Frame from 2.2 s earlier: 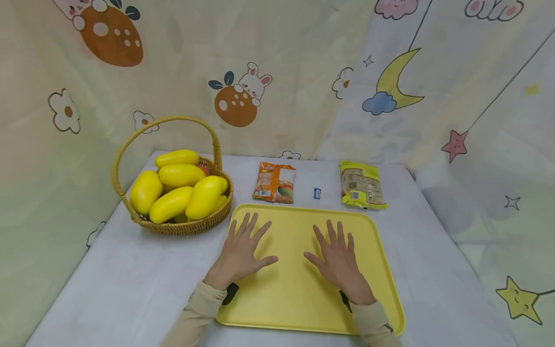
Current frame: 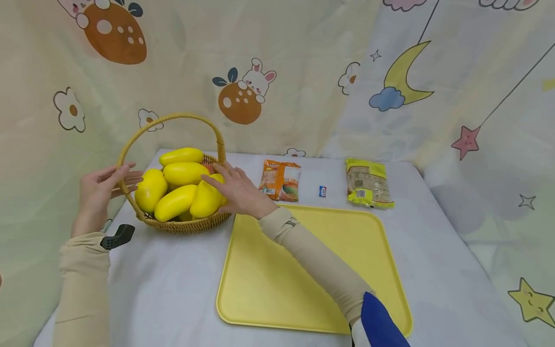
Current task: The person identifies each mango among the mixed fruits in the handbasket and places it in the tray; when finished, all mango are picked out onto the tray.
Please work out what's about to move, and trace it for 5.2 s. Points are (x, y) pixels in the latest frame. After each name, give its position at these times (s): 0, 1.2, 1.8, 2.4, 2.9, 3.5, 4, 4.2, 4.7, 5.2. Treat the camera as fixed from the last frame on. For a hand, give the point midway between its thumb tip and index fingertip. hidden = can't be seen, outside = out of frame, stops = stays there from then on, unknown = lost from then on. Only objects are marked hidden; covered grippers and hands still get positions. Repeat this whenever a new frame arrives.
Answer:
yellow mango: (208, 196) (210, 198) (242, 198) (249, 220) stops
right hand: (210, 195) (210, 200) (243, 203) (249, 221) (249, 223) (248, 222) (242, 214) (234, 211) (200, 202) (184, 201)

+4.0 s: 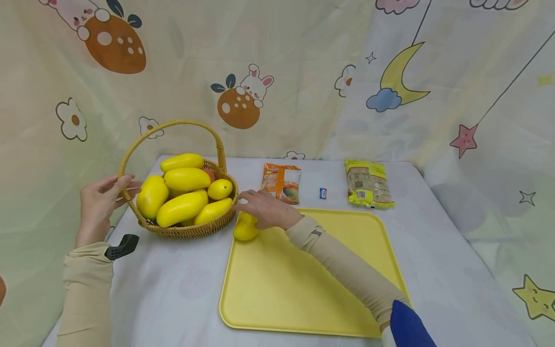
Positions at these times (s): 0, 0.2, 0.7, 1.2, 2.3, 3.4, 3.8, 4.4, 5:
yellow mango: (182, 208) (182, 208) (182, 208) (182, 208) (178, 210) (216, 200) (246, 205) (276, 224) (277, 227)
right hand: (243, 218) (235, 215) (201, 207) (185, 207) (179, 210) (219, 201) (250, 205) (281, 217) (281, 222)

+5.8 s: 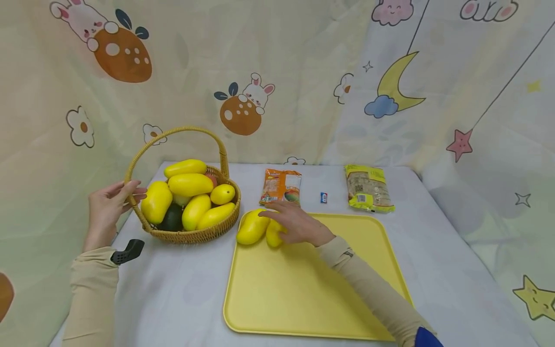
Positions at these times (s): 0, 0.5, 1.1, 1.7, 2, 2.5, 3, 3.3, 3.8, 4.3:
yellow mango: (191, 185) (191, 185) (191, 185) (189, 184) (189, 184) (187, 187) (187, 191) (188, 191) (207, 187) (240, 192)
right hand: (271, 224) (241, 209) (208, 191) (193, 191) (190, 189) (187, 186) (184, 192) (187, 190) (207, 186) (241, 195)

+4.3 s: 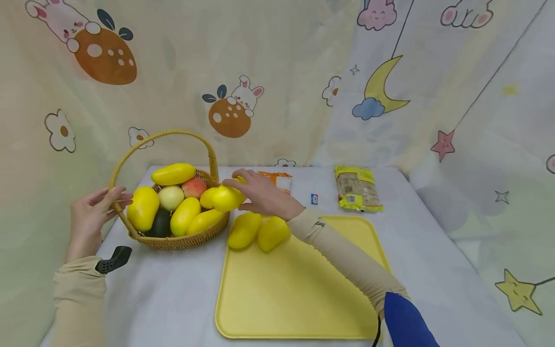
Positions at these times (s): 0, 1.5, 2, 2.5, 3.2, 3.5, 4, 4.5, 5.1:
yellow mango: (230, 196) (297, 233) stops
right hand: (232, 199) (301, 235) (302, 239) (302, 235) (306, 228) (305, 223) (273, 212) (239, 202) (212, 198)

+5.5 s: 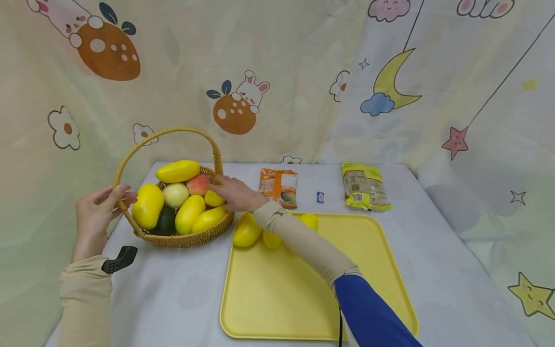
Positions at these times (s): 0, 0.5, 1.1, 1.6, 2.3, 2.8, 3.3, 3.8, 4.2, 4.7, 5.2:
yellow mango: (215, 198) (214, 199) (214, 200) (214, 197) (231, 192) (273, 201) (314, 208) (331, 219) (332, 225) (330, 229) (329, 230)
right hand: (214, 196) (208, 200) (211, 202) (211, 200) (231, 200) (275, 210) (316, 217) (333, 227) (333, 234) (328, 243) (328, 239)

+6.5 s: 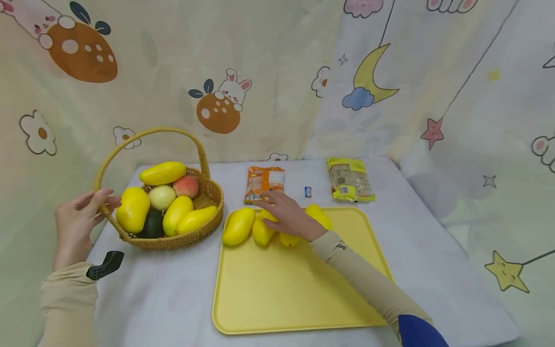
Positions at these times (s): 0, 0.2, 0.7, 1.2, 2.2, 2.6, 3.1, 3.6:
right hand: (259, 212) (241, 214) (207, 212) (193, 214) (187, 224) stops

